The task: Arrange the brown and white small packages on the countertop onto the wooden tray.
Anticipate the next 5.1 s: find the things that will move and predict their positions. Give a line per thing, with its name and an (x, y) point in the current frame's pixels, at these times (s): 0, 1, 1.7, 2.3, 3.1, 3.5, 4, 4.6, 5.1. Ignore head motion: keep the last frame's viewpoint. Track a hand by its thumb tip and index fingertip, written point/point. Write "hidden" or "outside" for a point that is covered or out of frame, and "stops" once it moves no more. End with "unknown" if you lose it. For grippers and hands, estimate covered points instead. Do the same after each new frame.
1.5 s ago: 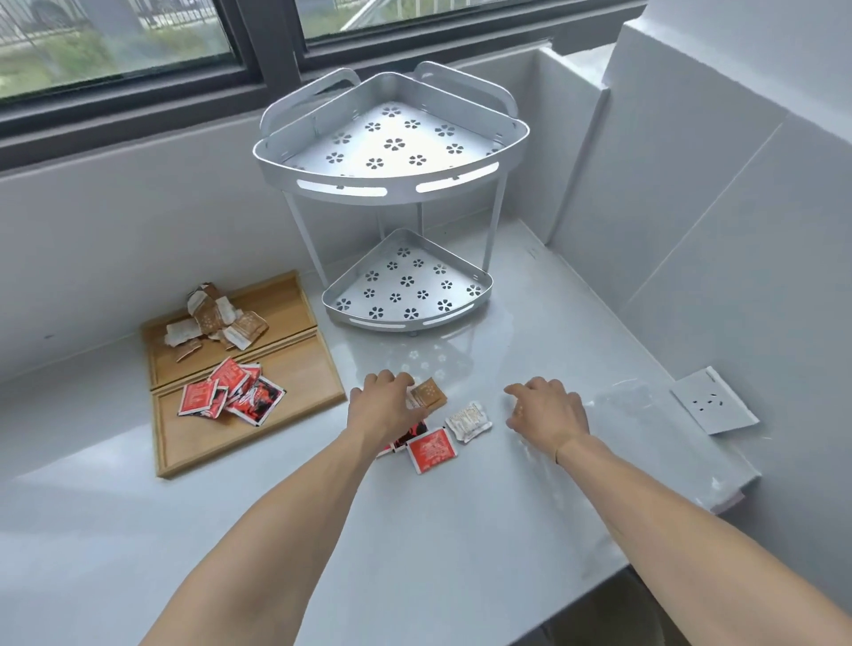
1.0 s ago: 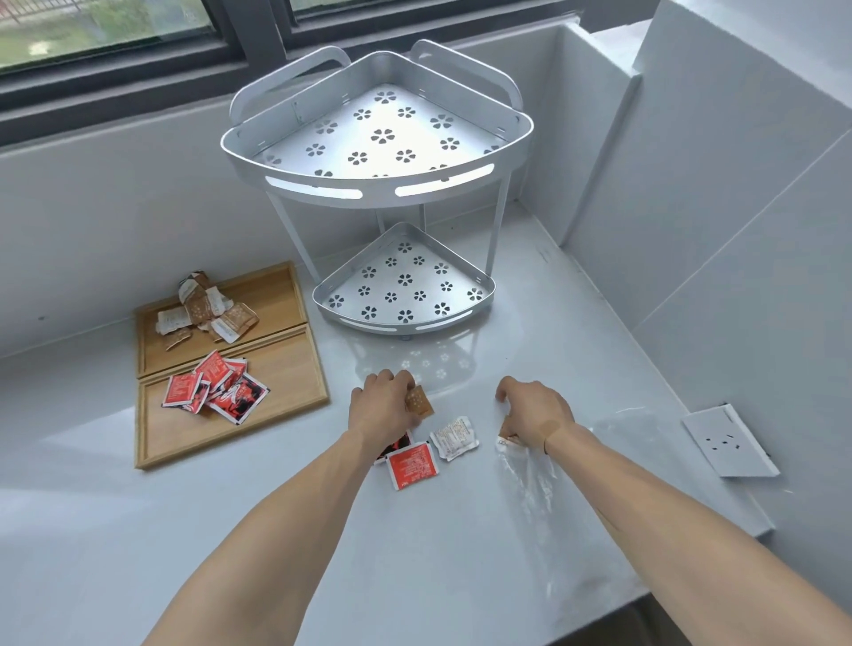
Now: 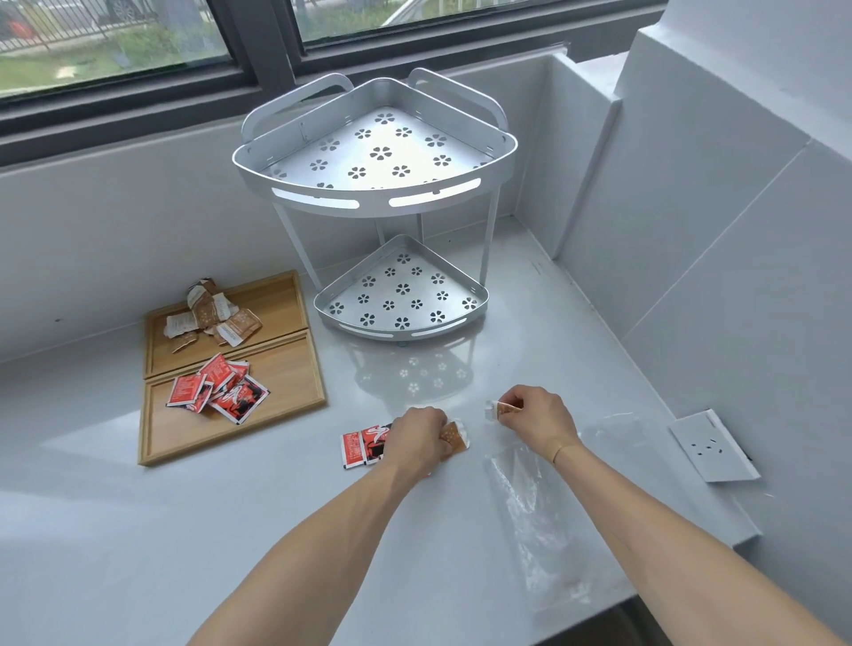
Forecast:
brown and white packet: (453, 437) (328, 443) (170, 406) (189, 345) stops
brown and white packet: (501, 409) (388, 417) (252, 376) (267, 323) stops
white-backed small packet: (461, 434) (339, 436) (247, 389) (183, 356) hidden hidden hidden hidden hidden
pair of red and black sachets: (366, 445) (366, 445) (366, 445) (366, 445) (366, 445) (366, 445) (366, 445) (391, 436) (393, 437)
left hand: (442, 448)/(438, 435) (332, 450)/(336, 434) (174, 410)/(174, 400) (187, 352)/(187, 335) (185, 350)/(174, 331) (224, 401)/(224, 386) (320, 466)/(323, 441) (384, 436)/(383, 419) (380, 440)/(384, 429)
right hand: (507, 415)/(500, 410) (376, 428)/(383, 416) (253, 382)/(253, 373) (270, 318)/(269, 311) (263, 327)/(270, 317) (311, 389)/(326, 383) (408, 471)/(417, 452) (410, 465)/(406, 437) (415, 454)/(411, 441)

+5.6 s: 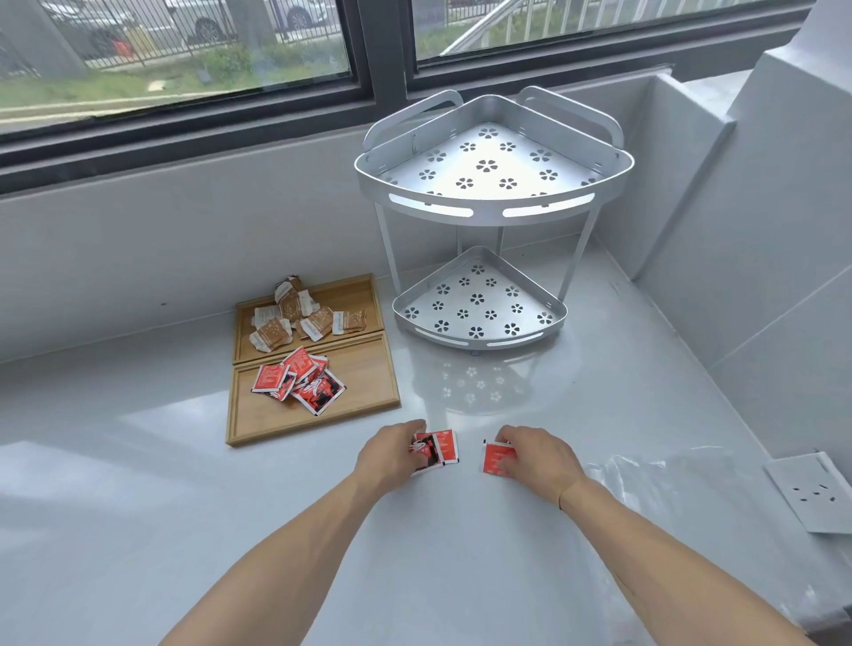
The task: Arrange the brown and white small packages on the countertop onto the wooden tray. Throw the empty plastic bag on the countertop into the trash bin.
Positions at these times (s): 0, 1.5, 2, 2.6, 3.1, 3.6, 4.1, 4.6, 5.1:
red sachet: (499, 458) (374, 406) (362, 390) stops
pair of red and black sachets: (434, 449) (298, 427) (278, 409) (268, 408) stops
clear plastic bag: (659, 526) (659, 526) (659, 526) (659, 526) (659, 526) (659, 526) (659, 526) (659, 526) (630, 557)
left hand: (419, 453)/(422, 427) (282, 427)/(293, 414) (264, 411)/(276, 396) (272, 414)/(270, 403) (342, 488)/(341, 470) (454, 546)/(457, 523) (590, 566)/(581, 543) (622, 506)/(605, 463) (610, 492)/(611, 453)
right hand: (509, 457)/(499, 446) (374, 405)/(373, 399) (367, 381)/(361, 380) (361, 396)/(367, 388) (409, 481)/(425, 484) (578, 628)/(586, 645) outside (827, 618)/(848, 609) (773, 570)/(797, 543)

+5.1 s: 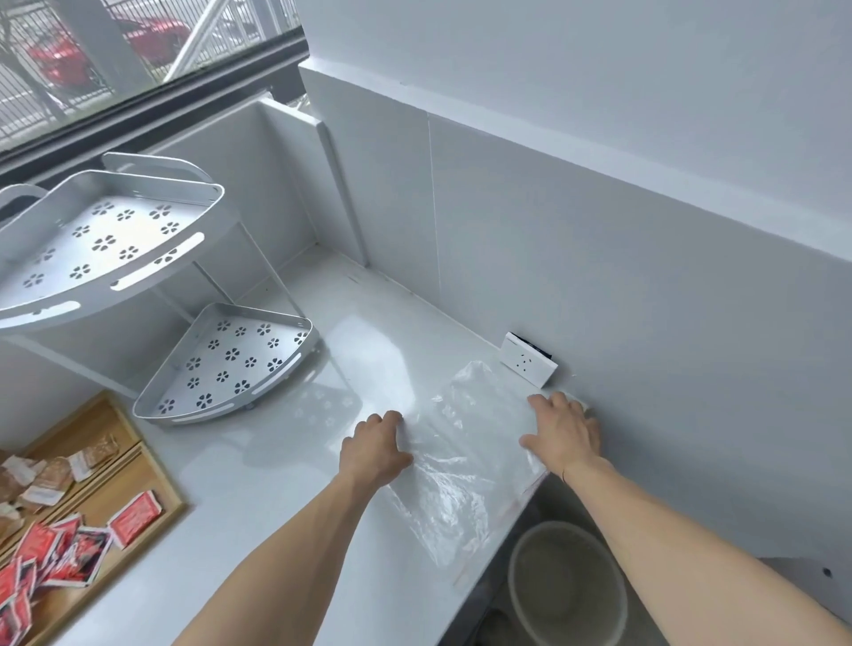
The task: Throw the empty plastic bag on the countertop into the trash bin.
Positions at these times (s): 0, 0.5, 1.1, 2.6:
clear plastic bag: (439, 495) (446, 503) (539, 549) (534, 602)
clear plastic bag: (499, 416) (537, 455) (663, 580) (579, 613)
left hand: (405, 454)/(397, 421) (396, 451)/(404, 455) (493, 482)/(497, 500) (540, 577)/(537, 562)
right hand: (527, 433)/(535, 402) (582, 469)/(570, 450) (716, 612)/(706, 579) (589, 604)/(595, 587)

